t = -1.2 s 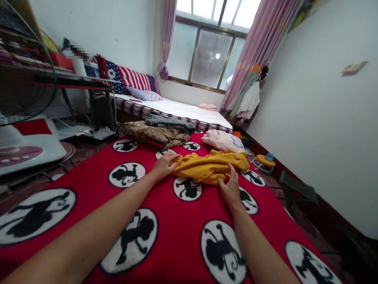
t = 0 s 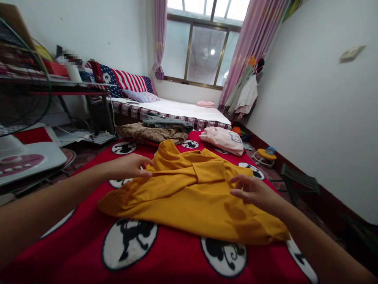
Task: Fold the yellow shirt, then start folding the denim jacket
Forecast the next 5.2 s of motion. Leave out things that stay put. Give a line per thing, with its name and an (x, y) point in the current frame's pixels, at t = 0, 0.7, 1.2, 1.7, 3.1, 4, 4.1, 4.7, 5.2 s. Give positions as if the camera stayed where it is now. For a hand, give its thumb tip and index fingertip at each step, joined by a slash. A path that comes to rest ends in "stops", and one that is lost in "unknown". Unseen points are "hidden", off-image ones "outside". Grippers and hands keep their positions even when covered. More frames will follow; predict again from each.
yellow shirt: (194, 193) (189, 195) (195, 195) (192, 157) (191, 167) (192, 188) (193, 190) (198, 194) (197, 194)
right hand: (230, 195)/(228, 188) (216, 201)/(212, 200) (206, 167)/(213, 159) (222, 139)/(230, 128) (228, 176)/(226, 166) (277, 238)/(276, 245) (275, 250)/(270, 250) (242, 165)/(241, 167) (234, 163)/(232, 156)

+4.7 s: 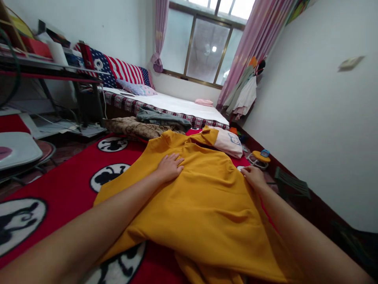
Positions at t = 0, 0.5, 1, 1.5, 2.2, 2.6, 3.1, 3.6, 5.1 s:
yellow shirt: (194, 199) (192, 199) (190, 197) (180, 195) (180, 194) (181, 198) (183, 196) stops
left hand: (184, 166)/(184, 160) (184, 167)/(184, 159) (184, 162)/(183, 159) (151, 144)/(154, 131) (150, 139)/(153, 141) (166, 138)/(167, 138) (160, 146)/(162, 145) (175, 157)/(176, 151) (175, 157)/(175, 150)
right hand: (241, 169)/(240, 171) (234, 167)/(231, 159) (203, 168)/(204, 162) (204, 168)/(205, 163) (205, 169)/(205, 164) (204, 168)/(205, 163) (205, 169)/(205, 163) (205, 169)/(205, 164) (177, 174)/(177, 168)

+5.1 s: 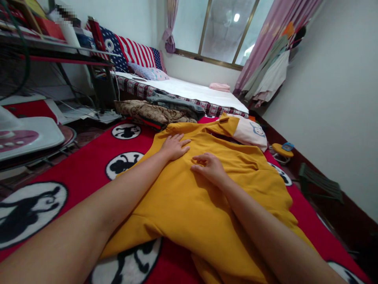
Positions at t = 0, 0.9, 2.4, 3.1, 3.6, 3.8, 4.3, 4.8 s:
yellow shirt: (201, 192) (208, 189) (206, 167) (211, 169) (209, 166) stops

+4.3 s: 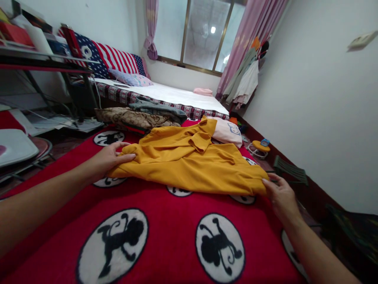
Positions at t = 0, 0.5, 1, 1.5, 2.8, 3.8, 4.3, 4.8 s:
left hand: (140, 156)/(134, 149) (135, 164)/(133, 150) (167, 155)/(171, 146) (167, 148)/(165, 146) (141, 166)/(144, 169) (134, 180)/(143, 170) (184, 165)/(186, 159) (185, 165)/(178, 171)
right hand: (261, 179)/(266, 175) (255, 180)/(254, 176) (213, 165)/(213, 166) (196, 152)/(197, 143) unknown

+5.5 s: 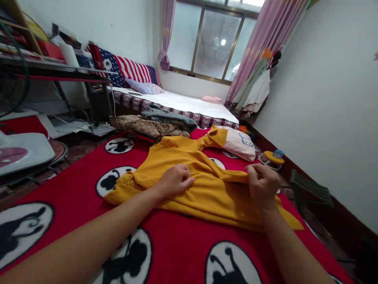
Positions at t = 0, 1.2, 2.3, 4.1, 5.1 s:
yellow shirt: (195, 184) (200, 185) (198, 185) (195, 180) (199, 191)
left hand: (194, 179)/(186, 185) (197, 132)/(197, 131) (179, 142)/(181, 140) (149, 122)/(154, 119) (144, 171)/(155, 167)
right hand: (248, 167)/(246, 170) (219, 175)/(218, 176) (220, 172)/(217, 172) (272, 183)/(272, 181) (178, 231)/(178, 217)

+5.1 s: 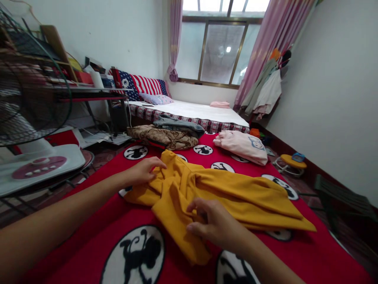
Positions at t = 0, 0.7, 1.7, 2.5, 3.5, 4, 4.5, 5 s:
yellow shirt: (207, 193) (206, 193) (203, 181) (207, 193) (207, 191) (206, 192) (230, 199) (189, 187)
left hand: (157, 175)/(166, 171) (178, 181)/(179, 182) (179, 150)/(174, 156) (205, 173)/(206, 171) (179, 164)/(182, 162) (205, 194)/(209, 181) (234, 203)/(233, 185) (167, 133)/(171, 132)
right hand: (187, 228)/(188, 216) (237, 187)/(248, 180) (263, 167)/(267, 165) (281, 201)/(283, 193) (259, 173)/(260, 174) unknown

